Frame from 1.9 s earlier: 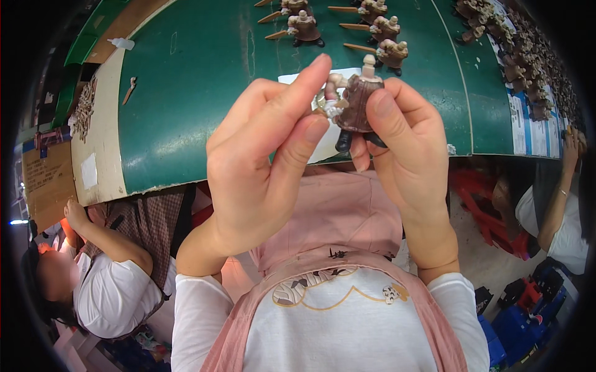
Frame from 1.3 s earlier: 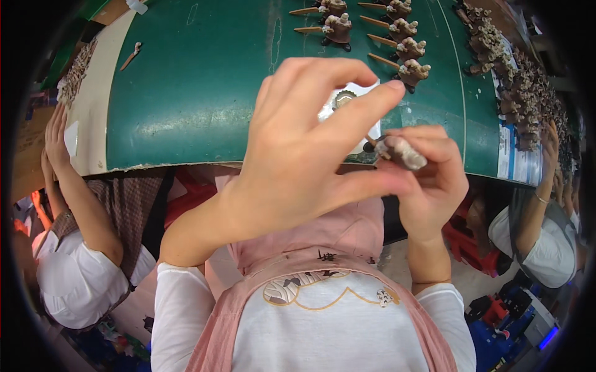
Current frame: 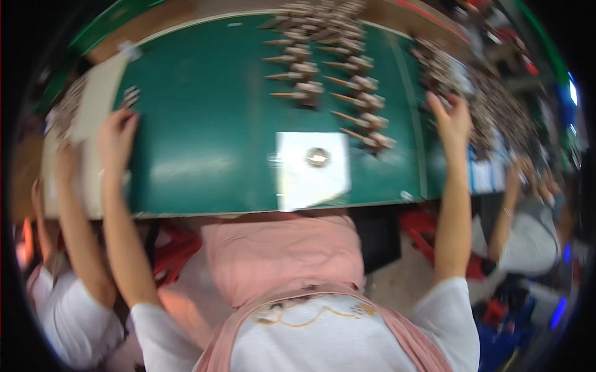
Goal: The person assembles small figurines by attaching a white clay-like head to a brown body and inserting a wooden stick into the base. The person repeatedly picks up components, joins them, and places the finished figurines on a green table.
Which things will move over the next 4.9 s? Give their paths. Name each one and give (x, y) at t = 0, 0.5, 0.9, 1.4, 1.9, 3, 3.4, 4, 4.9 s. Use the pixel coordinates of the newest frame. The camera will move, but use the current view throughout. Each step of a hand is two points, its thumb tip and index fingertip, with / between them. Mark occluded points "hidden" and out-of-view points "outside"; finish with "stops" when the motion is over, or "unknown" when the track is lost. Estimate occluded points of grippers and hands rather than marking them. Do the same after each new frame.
brown figurine body: hidden (449, 132) (437, 167) (397, 185) (355, 173) (360, 213) (363, 203) (344, 243) (391, 219)
figurine arm with sword: (128, 100) (133, 96) (301, 176) (322, 174) (348, 171) (348, 207) (348, 217) (334, 278) (368, 222)
left hand: (134, 116)/(132, 113) (134, 100)/(131, 101) (288, 186)/(298, 165) (299, 178)/(323, 155) (322, 183)/(345, 147) (361, 221)/(353, 189) (357, 234)/(353, 161) (342, 256)/(353, 235) (339, 249)/(355, 181)
right hand: (431, 97)/(451, 98) (455, 127)/(450, 117) (432, 175)/(431, 151) (392, 193)/(391, 171) (364, 169)/(348, 167) (351, 215)/(356, 203) (358, 222)/(355, 197) (353, 250)/(337, 245) (380, 230)/(377, 202)

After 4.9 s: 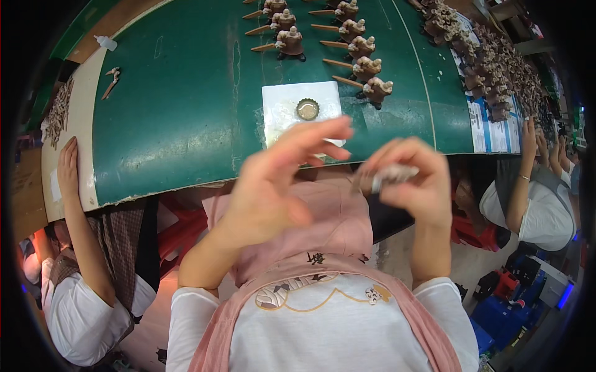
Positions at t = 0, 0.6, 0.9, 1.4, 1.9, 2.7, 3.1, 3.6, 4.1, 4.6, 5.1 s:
brown figurine body: (376, 91) (379, 98) (377, 85) (370, 62) hidden hidden hidden hidden hidden hidden hidden
brown figurine body: (393, 176) (409, 127) (412, 128) (388, 97) (360, 61) (302, 10) hidden hidden hidden hidden hidden
figurine arm with sword: (365, 180) (380, 126) (382, 127) (363, 98) (336, 60) hidden hidden hidden hidden hidden hidden
group of assembled figurines: (324, 33) (324, 33) (324, 33) (324, 33) outside outside outside outside stops
brown figurine body: hidden hidden hidden hidden hidden hidden hidden hidden (473, 52) (448, 82) (396, 104)
figurine arm with sword: (111, 85) (111, 85) (111, 85) (111, 85) (111, 85) (111, 85) (115, 77) (144, 86) (168, 110) (209, 119) (251, 107)
figurine arm with sword: hidden hidden hidden hidden hidden hidden (120, 71) (149, 81) (168, 103) (166, 112) (166, 112)
left hand: (314, 216)/(342, 131) (376, 86)/(373, 73) (381, 86)/(371, 76) (367, 62)/(369, 50) (279, 62)/outside (185, 10)/outside (115, 87)/(117, 64) (146, 101)/(144, 94) (160, 128)/(158, 126) (209, 133)/(203, 125) (294, 133)/(306, 113)
right hand: (380, 190)/(375, 156) (400, 139)/(405, 121) (400, 139)/(406, 120) (384, 109)/(388, 92) (353, 71)/(369, 24) (294, 23)/outside (303, 14)/outside (338, 27)/outside (461, 55)/(469, 55) (456, 78)/(449, 71) (391, 111)/(382, 103)

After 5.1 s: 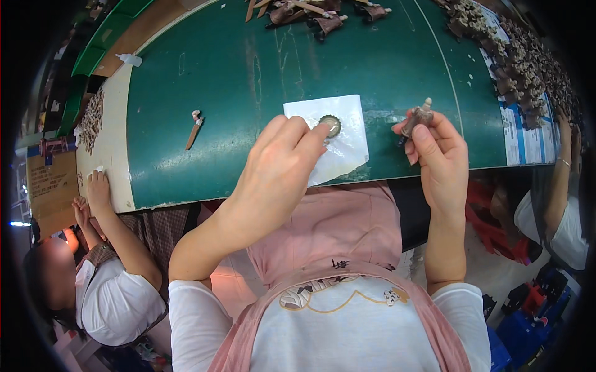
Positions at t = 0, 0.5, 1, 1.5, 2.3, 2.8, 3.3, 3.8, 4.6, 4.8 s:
brown figurine body: (416, 122) (408, 139) (324, 152) (319, 203) (340, 42) stops
figurine arm with sword: (267, 132) (326, 124) (309, 157) (313, 91) (316, 44) stops
brown figurine body: hidden hidden hidden hidden hidden (463, 26) (428, 76) (360, 134) (322, 170) (316, 188)
figurine arm with sword: (194, 129) (194, 129) (194, 129) (194, 129) (198, 118) (241, 121) (268, 121) (320, 124) (321, 81) (322, 74)
left hand: (316, 150)/(327, 129) (313, 142)/(313, 97) (314, 163)/(320, 116) (373, 203)/(346, 130) (201, 125)/(188, 122) (244, 130)/(233, 130) (320, 150)/(326, 131) (322, 151)/(315, 95) (352, 191)/(319, 103) (360, 190)/(336, 124)
right hand: (416, 125)/(408, 114) (401, 137)/(390, 128) (343, 137)/(335, 141) (344, 198)/(357, 172) (347, 54)/(351, 33) (458, 19)/(468, 23) (422, 75)/(426, 63) (367, 127)/(353, 125) (337, 173)/(348, 145) (335, 178)/(342, 161)

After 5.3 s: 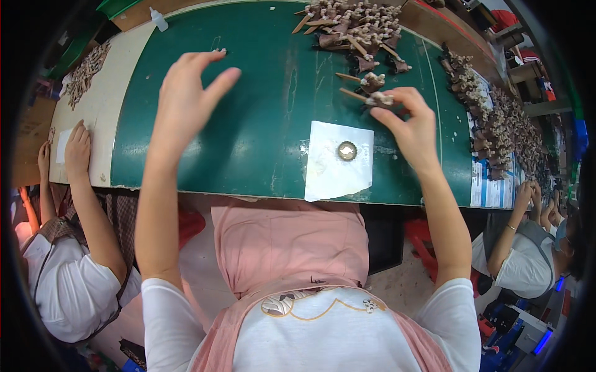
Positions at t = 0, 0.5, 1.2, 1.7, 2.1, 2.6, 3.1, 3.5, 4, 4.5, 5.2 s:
brown figurine body: hidden hidden (483, 147) (420, 163) (413, 156) (414, 167) (387, 168) (386, 186) (375, 191) (406, 96) (408, 98)
figurine arm with sword: (220, 52) (215, 60) (230, 92) (294, 133) (323, 139) (367, 150) (375, 170) (381, 134) (386, 105) (388, 87) (392, 89)
figurine arm with sword: hidden hidden hidden hidden hidden (158, 94) (158, 94) (158, 94) (158, 94) (148, 85) (332, 169)
left hand: (233, 72)/(217, 54) (220, 63)/(208, 56) (223, 98)/(225, 91) (280, 141)/(281, 132) (328, 169)/(343, 152) (345, 160)/(364, 129) (353, 173)/(377, 140) (382, 204)/(387, 140) (375, 208)/(380, 143) (148, 92)/(140, 88) (318, 175)/(333, 156)
right hand: (376, 111)/(385, 97) (438, 155)/(443, 147) (477, 148)/(483, 145) (426, 159)/(419, 145) (407, 157)/(400, 143) (409, 165)/(396, 155) (381, 159)/(367, 159) (372, 197)/(386, 177) (365, 198)/(376, 183) (402, 107)/(414, 96) (471, 152)/(476, 154)

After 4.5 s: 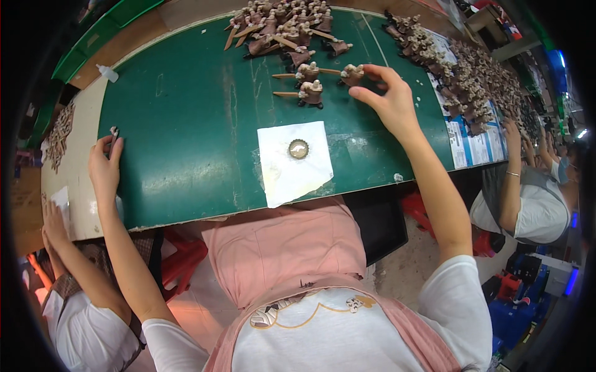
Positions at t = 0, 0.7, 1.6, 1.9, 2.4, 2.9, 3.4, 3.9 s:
brown figurine body: hidden (453, 115) (320, 150) (316, 160) (350, 185) (368, 115) (361, 95) (361, 95)
figurine arm with sword: (115, 134) (283, 172) (301, 141) (304, 159) (327, 124) (344, 100) (343, 88) (343, 88)
figurine arm with sword: hidden hidden hidden hidden hidden (131, 126) (128, 122) (162, 132)
left hand: (117, 139)/(109, 138) (275, 180)/(284, 158) (291, 156)/(294, 119) (294, 170)/(305, 132) (356, 202)/(337, 143) (259, 147)/(215, 73) (127, 126)/(125, 122) (167, 139)/(158, 137)
right hand: (355, 88)/(366, 72) (445, 114)/(451, 115) (330, 137)/(311, 150) (320, 148)/(308, 158) (335, 195)/(348, 171) (357, 128)/(367, 111) (431, 89)/(436, 88) (443, 96)/(446, 94)

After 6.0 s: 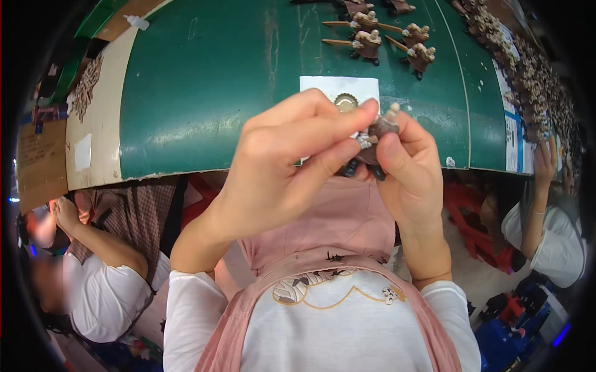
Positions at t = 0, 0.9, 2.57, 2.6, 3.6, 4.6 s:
brown figurine body: (377, 141) (440, 91) (444, 182) (445, 181) (419, 184) (424, 76)
figurine arm with sword: (364, 139) (417, 71) (429, 175) (430, 173) hidden (404, 62)
left hand: (348, 152)/(369, 108) (235, 70)/(201, 33) (397, 182)/(403, 163) (398, 183)/(403, 163) (362, 199)/(365, 190) (195, 77)/(188, 69)
right hand: (382, 134)/(369, 136) (421, 104)/(433, 90) (440, 219)/(433, 141) (439, 218)/(431, 142) (415, 213)/(398, 167) (429, 90)/(431, 56)

